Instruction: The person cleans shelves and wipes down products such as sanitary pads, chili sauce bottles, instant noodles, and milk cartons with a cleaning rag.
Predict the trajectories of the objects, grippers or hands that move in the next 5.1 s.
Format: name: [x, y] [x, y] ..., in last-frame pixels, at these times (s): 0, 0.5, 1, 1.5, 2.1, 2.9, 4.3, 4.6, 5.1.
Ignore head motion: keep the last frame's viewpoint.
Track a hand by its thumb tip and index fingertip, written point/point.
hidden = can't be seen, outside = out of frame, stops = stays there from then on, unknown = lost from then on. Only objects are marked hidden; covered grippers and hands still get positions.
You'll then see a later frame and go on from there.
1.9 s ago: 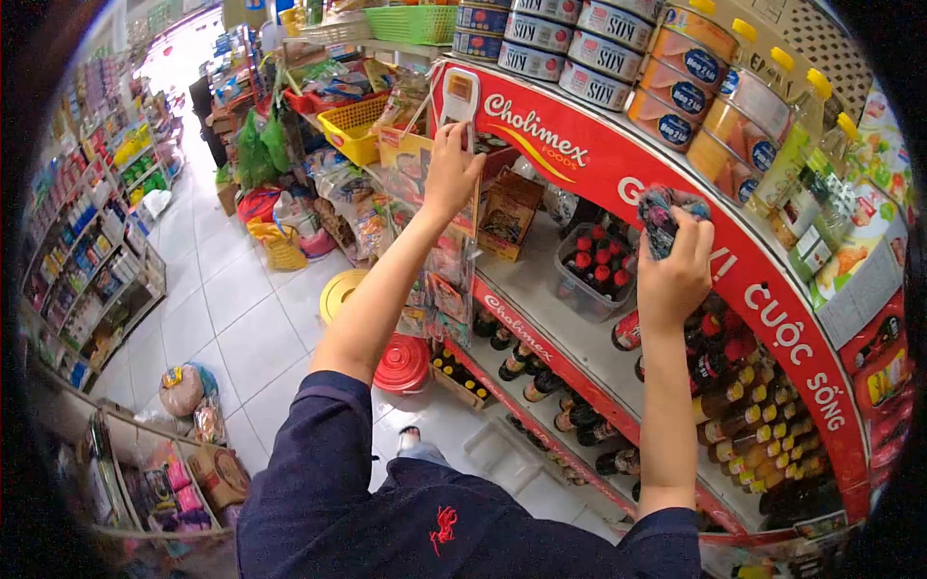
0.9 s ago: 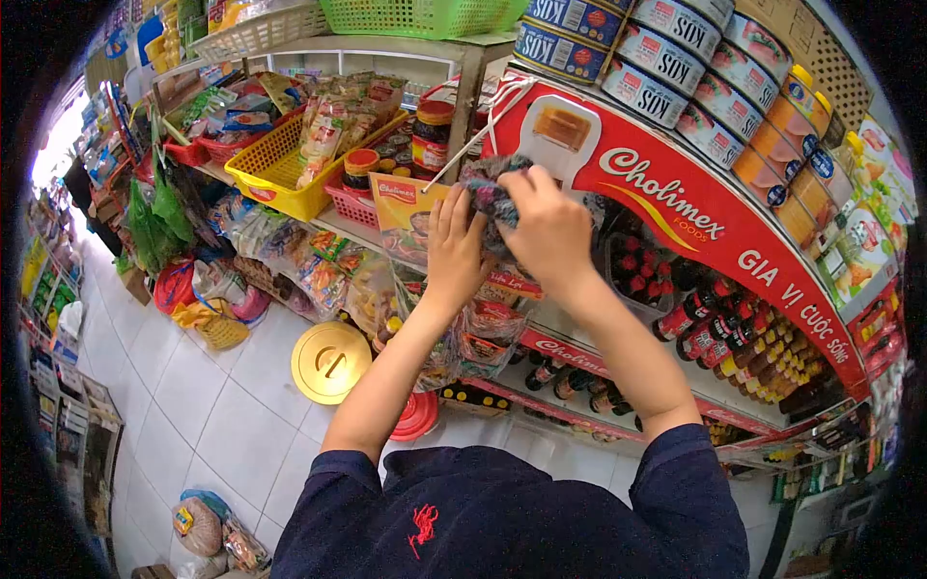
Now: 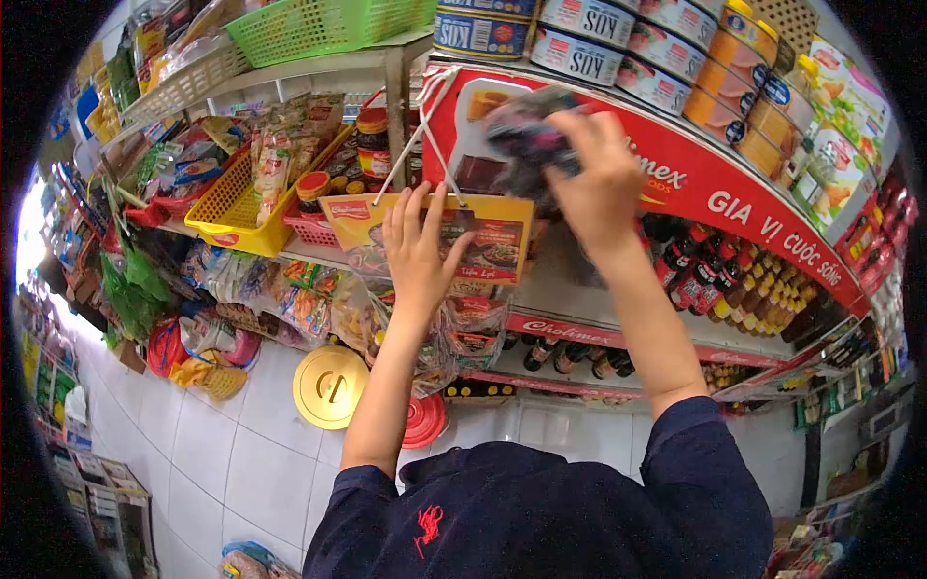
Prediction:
dark multicolored cleaning rag: [530, 138] [590, 149] [662, 157] [795, 251] [828, 281] [833, 286] [852, 323] [846, 328] [842, 359]
left hand: [465, 232]/[441, 187] [515, 207]/[496, 167] [616, 207]/[634, 172] [678, 209]/[689, 162] [813, 298]/[828, 266] [795, 277]/[808, 242] [823, 354]/[834, 334] [825, 358]/[831, 335] [822, 360]/[827, 343]
right hand: [554, 162]/[553, 128] [606, 181]/[622, 146] [666, 185]/[692, 163] [790, 253]/[808, 252] [819, 288]/[833, 282] [830, 296]/[845, 289] [849, 326]/[854, 325] [845, 332]/[849, 329] [841, 356]/[844, 355]

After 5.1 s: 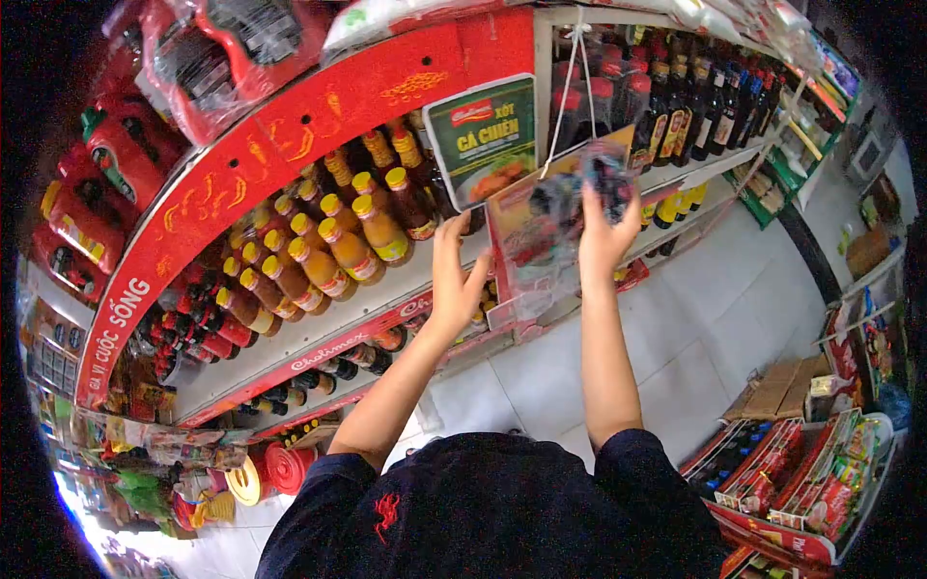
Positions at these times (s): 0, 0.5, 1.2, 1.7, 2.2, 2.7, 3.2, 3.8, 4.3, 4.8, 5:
dark multicolored cleaning rag: [591, 188] [581, 190] [589, 210] [498, 251] [672, 302] [747, 272] [799, 222] [830, 176] [834, 159] [834, 108] [834, 109]
left hand: [486, 252]/[465, 210] [492, 225]/[487, 219] [484, 225]/[482, 217] [477, 226]/[472, 221] [632, 321]/[627, 310] [725, 252]/[723, 251] [796, 193]/[795, 193] [832, 155]/[830, 153] [835, 162]/[830, 153] [835, 111]/[833, 104] [837, 112]/[835, 105]
right hand: [574, 188]/[597, 173] [590, 203]/[602, 179] [582, 217]/[592, 205] [505, 276]/[501, 252] [675, 313]/[682, 297] [765, 287]/[769, 281] [806, 244]/[811, 237] [830, 206]/[828, 204] [835, 159]/[836, 157] [845, 139]/[846, 136] [843, 126]/[845, 123]

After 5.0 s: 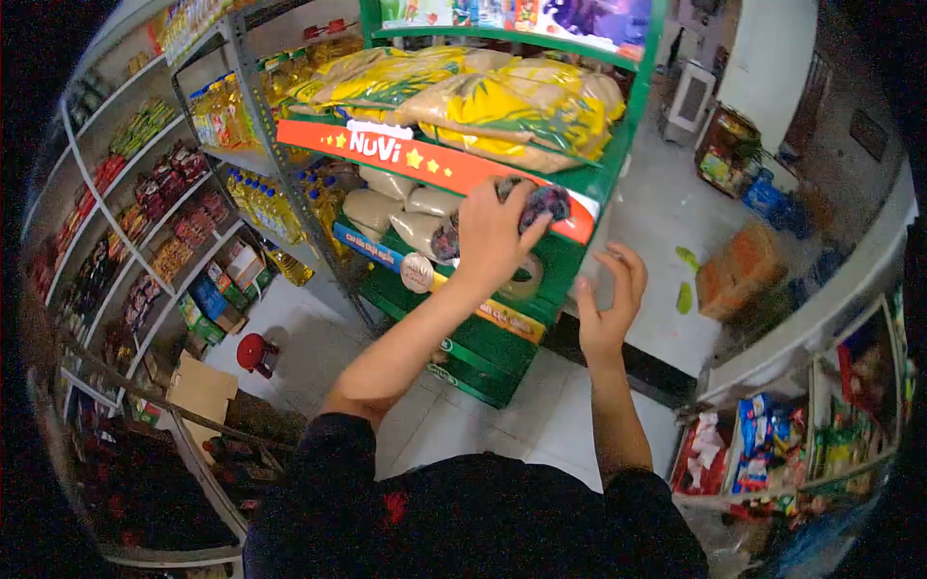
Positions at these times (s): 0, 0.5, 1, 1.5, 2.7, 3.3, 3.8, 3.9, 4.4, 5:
dark multicolored cleaning rag: [521, 211] [342, 136] [290, 132] [403, 159] [457, 301] [386, 264] [353, 244] [346, 241] [289, 294] [187, 273]
left hand: [540, 219]/[523, 183] [344, 140]/[327, 132] [292, 136]/[281, 134] [407, 168]/[394, 149] unknown
right hand: [583, 282]/[595, 259] [557, 247]/[579, 232] [572, 242]/[589, 239] [568, 253]/[586, 234] [454, 305]/[467, 295] [386, 270]/[395, 260] [348, 250]/[360, 242] [341, 245]/[353, 240] [287, 289]/[289, 281] [192, 269]/[191, 274]

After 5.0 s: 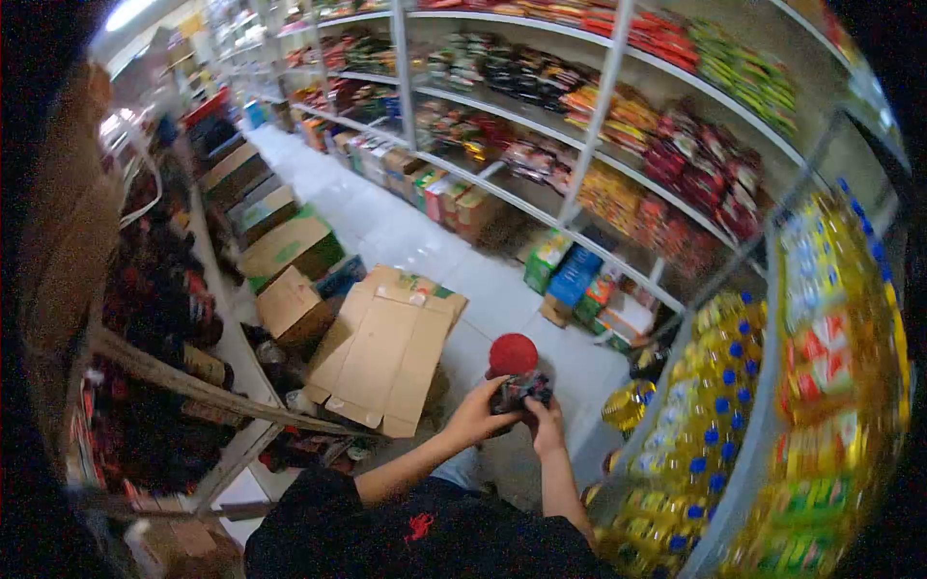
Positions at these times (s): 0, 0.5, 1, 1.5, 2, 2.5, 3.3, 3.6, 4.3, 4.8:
dark multicolored cleaning rag: [521, 394] [529, 257] [533, 218] [511, 128] [429, 169] [370, 147] [309, 126] [275, 118] [261, 101] [262, 93]
left hand: [517, 415]/[508, 376] [534, 267]/[511, 236] [690, 144]/[702, 146] [649, 92]/[653, 94] [432, 173]/[411, 177] [366, 146]/[357, 153] [304, 129]/[302, 133] [268, 122]/[266, 126] [259, 103]/[253, 107] [264, 94]/[261, 97]
right hand: [534, 398]/[531, 385] [538, 252]/[514, 259] [533, 210]/[526, 215] [513, 128]/[508, 126] [429, 157]/[424, 166] [371, 137]/[366, 143] [314, 120]/[312, 121] [282, 113]/[281, 114] [266, 98]/[266, 97] [264, 89]/[263, 89]

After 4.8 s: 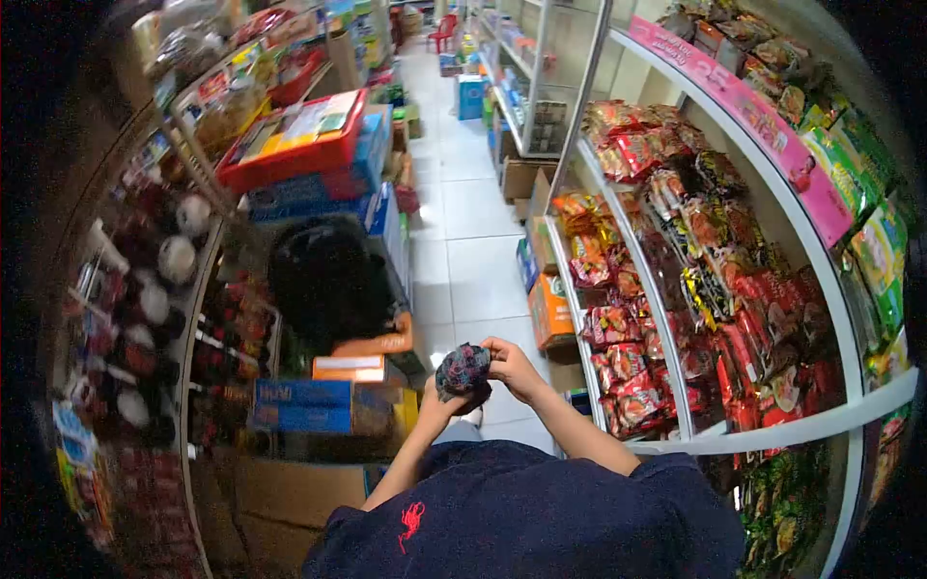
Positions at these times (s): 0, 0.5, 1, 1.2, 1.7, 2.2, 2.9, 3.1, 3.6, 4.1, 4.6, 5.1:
dark multicolored cleaning rag: [463, 372] [570, 240] [646, 209] [661, 225] [658, 237] [651, 218] [659, 249] [664, 266] [666, 331] [682, 322] [674, 307] [674, 303]
left hand: [470, 394]/[457, 375] [558, 255]/[561, 225] [624, 219]/[642, 209] [644, 219]/[660, 220] [644, 240]/[655, 235] [641, 226]/[646, 216] [651, 255]/[658, 245] [656, 266]/[663, 261] [654, 242]/[663, 238] [652, 249]/[663, 240] [647, 251]/[662, 240] [636, 253]/[653, 237]
right hand: [480, 369]/[477, 355] [621, 299]/[624, 293] [666, 307]/[669, 304] [675, 312]/[681, 309] [678, 315]/[684, 317] [666, 414]/[679, 419] [681, 492]/[686, 500] [643, 411]/[653, 411] [659, 333]/[676, 338] [680, 322]/[692, 334] [669, 309]/[682, 315] [670, 300]/[683, 310]

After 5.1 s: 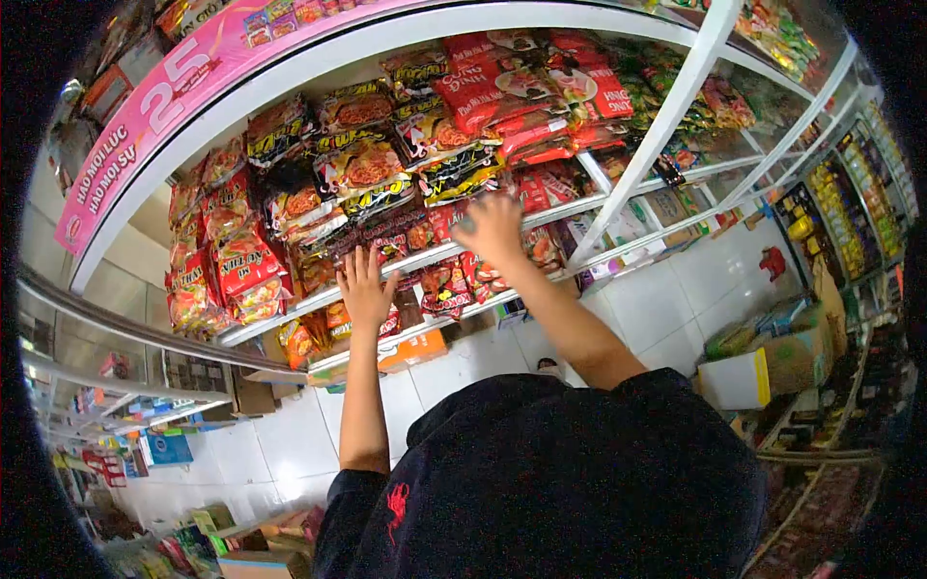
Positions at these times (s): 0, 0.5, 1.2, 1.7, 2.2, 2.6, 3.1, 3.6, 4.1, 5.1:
dark multicolored cleaning rag: [471, 221] [518, 198] [478, 225] [480, 220] [376, 251] [343, 358] [389, 533] [297, 563] [201, 533] [141, 532]
right hand: [468, 226]/[480, 209] [510, 201]/[529, 185] [477, 232]/[494, 209] [473, 226]/[490, 209] [368, 261]/[378, 236] [336, 369]/[337, 349] [374, 535]/[369, 532] [280, 551]/[287, 551] [199, 525]/[196, 523] [138, 528]/[136, 529]

